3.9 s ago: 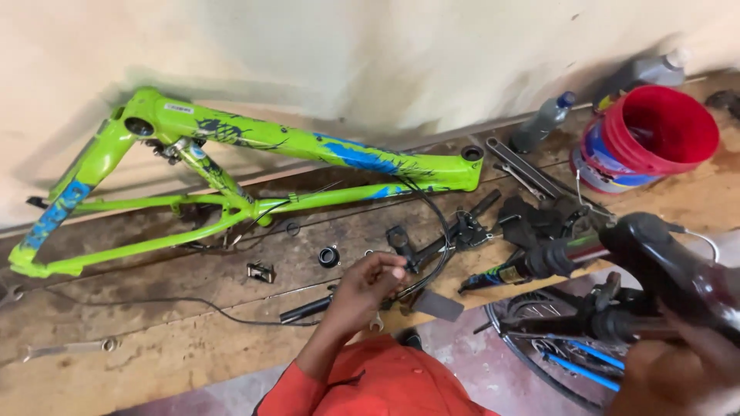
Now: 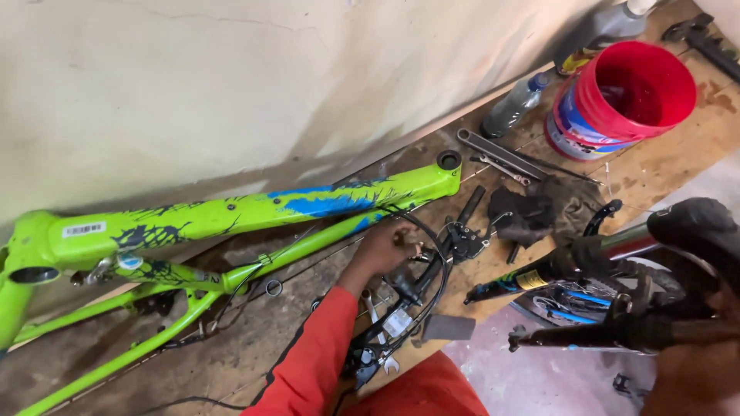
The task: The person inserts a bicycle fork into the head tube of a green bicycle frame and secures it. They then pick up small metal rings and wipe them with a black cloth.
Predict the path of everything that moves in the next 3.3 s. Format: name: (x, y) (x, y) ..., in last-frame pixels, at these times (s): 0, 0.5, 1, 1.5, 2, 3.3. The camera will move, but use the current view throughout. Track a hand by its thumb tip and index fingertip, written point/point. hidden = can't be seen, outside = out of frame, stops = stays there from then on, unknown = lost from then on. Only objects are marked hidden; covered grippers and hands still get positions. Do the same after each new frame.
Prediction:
black suspension bicycle fork: hidden hidden hidden (630, 276) (658, 265) (645, 222)
small shiny metal part: (407, 239) (430, 251) stops
left hand: (420, 250)/(417, 231) (396, 195)/(394, 182) (415, 254)/(402, 229) (566, 286)/(551, 228) (696, 317)/(675, 179) (589, 238)/(594, 186)

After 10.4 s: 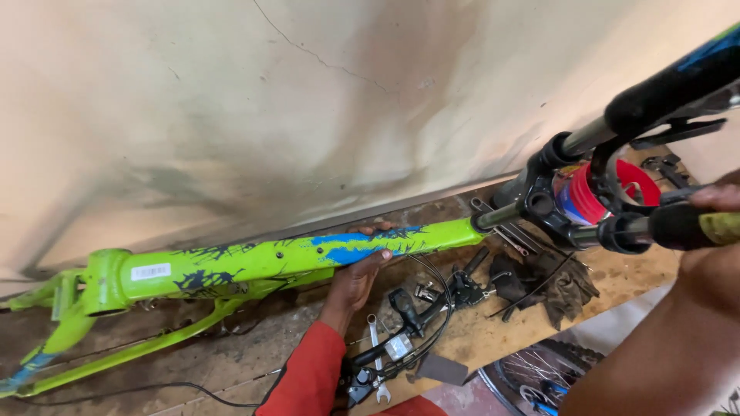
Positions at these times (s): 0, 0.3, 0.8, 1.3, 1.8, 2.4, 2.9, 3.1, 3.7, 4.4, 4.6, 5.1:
black suspension bicycle fork: (613, 179) (600, 169) (590, 169) (576, 163) (576, 159) (560, 153) (573, 156) (557, 145) (525, 100) (584, 127) (589, 135) (588, 128)
green bicycle frame: (266, 260) (260, 263) (249, 263) (242, 265) (235, 265) (229, 260) (229, 265) (226, 265) (215, 259) (214, 272) stops
left hand: (390, 254)/(370, 234) (391, 258)/(371, 237) (388, 257)/(371, 237) (386, 258)/(365, 236) (376, 255)/(356, 237) (374, 247)/(350, 227) (373, 246)/(350, 228) (373, 246)/(350, 228) (366, 246)/(343, 230) (372, 262)/(353, 241) stops
right hand: (695, 179)/(702, 200) (717, 136)/(688, 177) (659, 123)/(666, 155) (616, 103)/(642, 148) (654, 74)/(613, 156) (632, 73)/(611, 137) (662, 78)/(636, 77) (633, 56)/(635, 103) (511, 28)/(574, 48) (543, 143)/(700, 37) (599, 186)/(729, 70) (603, 239)/(668, 231)

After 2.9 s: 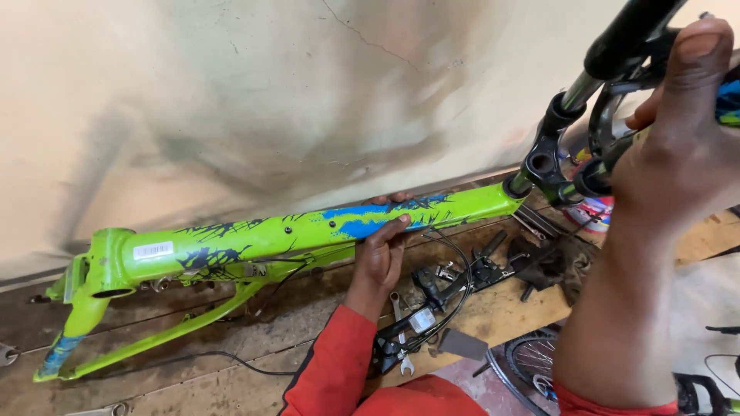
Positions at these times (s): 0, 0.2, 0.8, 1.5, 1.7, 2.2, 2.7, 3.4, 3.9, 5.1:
black suspension bicycle fork: (613, 116) (597, 109) (571, 63) (633, 75) (636, 84) (636, 77) stops
green bicycle frame: (274, 235) (272, 234) (262, 228) (266, 236) (267, 238) (272, 236) (269, 232) (257, 239) (255, 247) (281, 243)
small shiny metal part: (446, 273) (446, 273) (446, 273) (446, 273) (446, 273) (446, 273) (446, 273) (446, 273) (446, 273) (461, 259)
left hand: (407, 219)/(385, 203) (407, 220)/(385, 203) (401, 219)/(379, 204) (408, 233)/(391, 213) (409, 235)/(389, 212) (407, 233)/(388, 210) (399, 233)/(383, 209) (393, 232)/(372, 208) (386, 235)/(381, 232) (409, 229)/(386, 244)
right hand: (702, 35)/(674, 41) (673, 20)/(672, 66) outside/(621, 10) (597, 89)/outside (647, 126)/outside (640, 195)/(702, 185) (637, 208)/(612, 151) (598, 174)/(604, 170) (482, 275)/(472, 279) (469, 259)/(457, 251)

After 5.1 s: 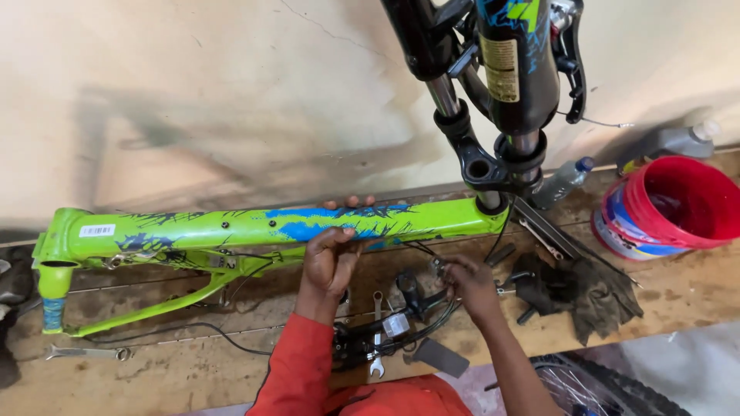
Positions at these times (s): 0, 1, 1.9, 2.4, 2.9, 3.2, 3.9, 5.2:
black suspension bicycle fork: (491, 87) (491, 87) (497, 118) (502, 121) (489, 131) (497, 136) (474, 124) (490, 128)
green bicycle frame: (214, 230) (220, 235) (209, 246) (213, 246) (201, 250) (195, 245) (190, 243) (183, 255)
small shiny metal part: (441, 267) (472, 318) hidden hidden hidden hidden hidden hidden
left hand: (356, 230)/(330, 243) (357, 237)/(342, 248) (358, 256)/(337, 231) (357, 255)/(340, 259) (344, 258)/(337, 260) (343, 249)/(332, 248) (337, 243)/(318, 221) (340, 239)/(331, 245)
right hand: (448, 269)/(440, 258) (482, 320)/(479, 323) (535, 175)/(576, 151) (531, 168)/(546, 166) (508, 180)/(527, 179) (466, 199)/(530, 184) (460, 220)/(496, 162) (451, 193)/(528, 152)

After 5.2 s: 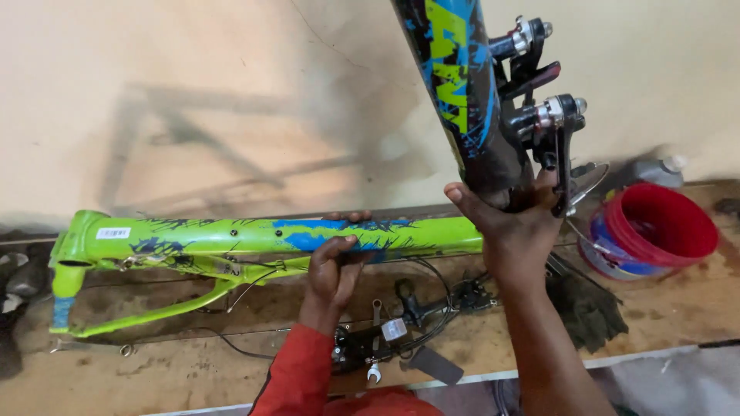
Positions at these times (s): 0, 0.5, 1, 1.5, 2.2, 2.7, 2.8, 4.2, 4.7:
black suspension bicycle fork: (480, 133) (475, 125) (505, 124) (590, 174) (573, 244) (576, 248) (579, 248) (578, 283) (582, 267)
green bicycle frame: (222, 237) (224, 228) (218, 238) (198, 262) (193, 285) (187, 273) (187, 271) (212, 292) (186, 274)
left hand: (354, 234)/(347, 238) (344, 244)/(335, 217) (343, 252)/(335, 258) (347, 256)/(330, 234) (342, 259)/(321, 240) (334, 253)/(312, 235) (332, 252)/(310, 234) (317, 277)/(326, 262) (328, 254)/(309, 238)
right hand: (450, 194)/(513, 164) (437, 173)/(499, 150) (460, 156)/(508, 149) (542, 208)/(554, 211) (555, 295)/(569, 282) (572, 325)/(586, 291) (574, 332)/(583, 299) (582, 388)/(572, 363) (600, 365)/(595, 331)

